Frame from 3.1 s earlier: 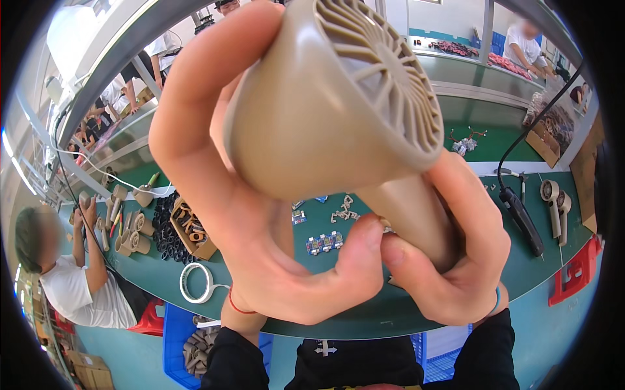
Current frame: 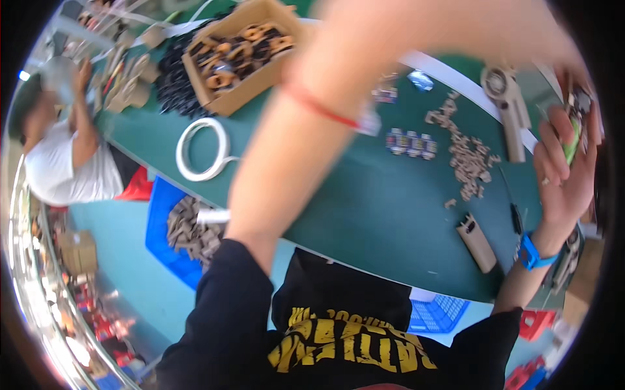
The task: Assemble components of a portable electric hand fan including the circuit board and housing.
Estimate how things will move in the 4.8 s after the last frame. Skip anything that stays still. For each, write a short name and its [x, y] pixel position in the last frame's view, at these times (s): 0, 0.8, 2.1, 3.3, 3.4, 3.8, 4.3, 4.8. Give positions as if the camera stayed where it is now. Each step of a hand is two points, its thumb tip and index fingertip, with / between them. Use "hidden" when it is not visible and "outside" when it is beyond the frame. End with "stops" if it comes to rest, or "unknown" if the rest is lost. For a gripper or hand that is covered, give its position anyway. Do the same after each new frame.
beige hand fan with exposed green battery: [578, 102] [566, 104] [595, 162] [589, 158] [588, 155] [585, 135] [560, 105] [544, 83]
strip of three blue circuit boards: [411, 144] [411, 144] [424, 145] [407, 174] stops
small blue circuit board: [421, 80] [421, 80] [421, 80] [421, 80] [421, 80] [403, 80] [408, 90] [408, 89]
right hand: [583, 117]/[554, 75] [580, 105]/[537, 68] unknown

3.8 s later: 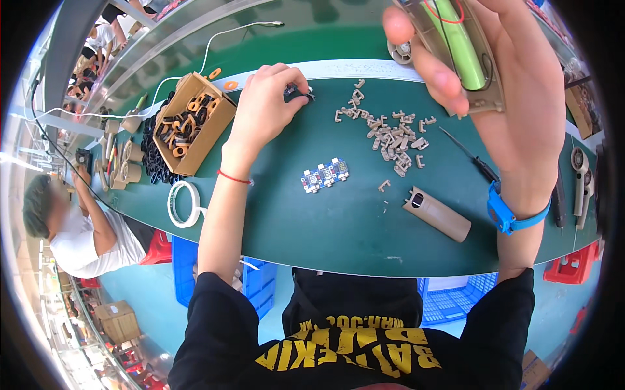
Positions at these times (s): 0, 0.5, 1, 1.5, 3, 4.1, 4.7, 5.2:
beige hand fan with exposed green battery: [444, 19] [392, 21] [363, 18] [364, 23] [336, 59] [333, 66] [342, 57] [341, 57]
left hand: [304, 100]/[300, 90] [302, 91]/[294, 86] [310, 104]/[309, 95] [310, 101]/[308, 92] [309, 77]/[305, 60] [296, 69]/[288, 47] [306, 80]/[308, 72] [311, 102]/[311, 96]
right hand: outside outside/[365, 16] [392, 4]/[366, 41] [393, 0]/[364, 33] [358, 43]/[326, 77] [359, 50]/[322, 87] [369, 42]/[332, 74] [367, 37]/[331, 74]

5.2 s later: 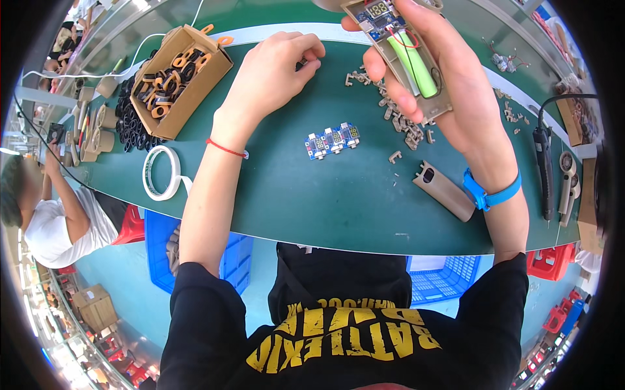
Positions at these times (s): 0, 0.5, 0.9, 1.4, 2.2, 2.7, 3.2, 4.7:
beige hand fan with exposed green battery: [376, 14] [373, 20] [368, 25] [358, 37] outside hidden [558, 232] [359, 196]
left hand: [315, 63]/[315, 57] [318, 54]/[317, 50] [319, 54]/[317, 50] [319, 58]/[320, 50] [324, 54]/[321, 52] [329, 49]/[328, 49] [332, 53]/[328, 49] [345, 60]/[346, 52]
right hand: [407, 1]/[361, 28] [404, 6]/[363, 38] [397, 10]/[359, 46] [397, 16]/[344, 60] unknown

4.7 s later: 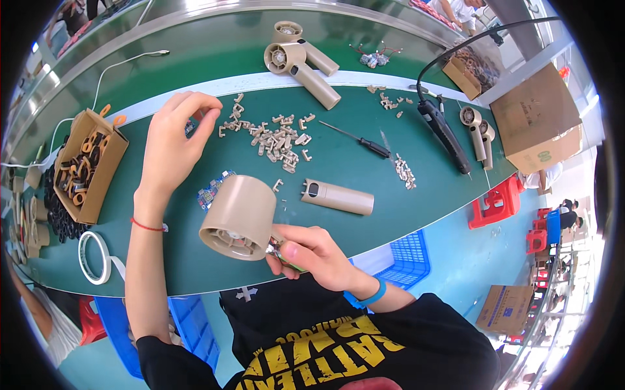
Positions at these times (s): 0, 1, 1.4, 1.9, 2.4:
beige hand fan with exposed green battery: [256, 232] [250, 225] [246, 225] [239, 230] [240, 248]
left hand: [214, 115]/[213, 107] [220, 113]/[222, 106] [223, 116]/[223, 111] [236, 145]/[243, 133] [250, 234]/[249, 229]
right hand: [282, 244]/[251, 238] [272, 251]/[250, 224] [271, 249]/[249, 226] [262, 254]/[245, 230] [261, 269]/[249, 235]

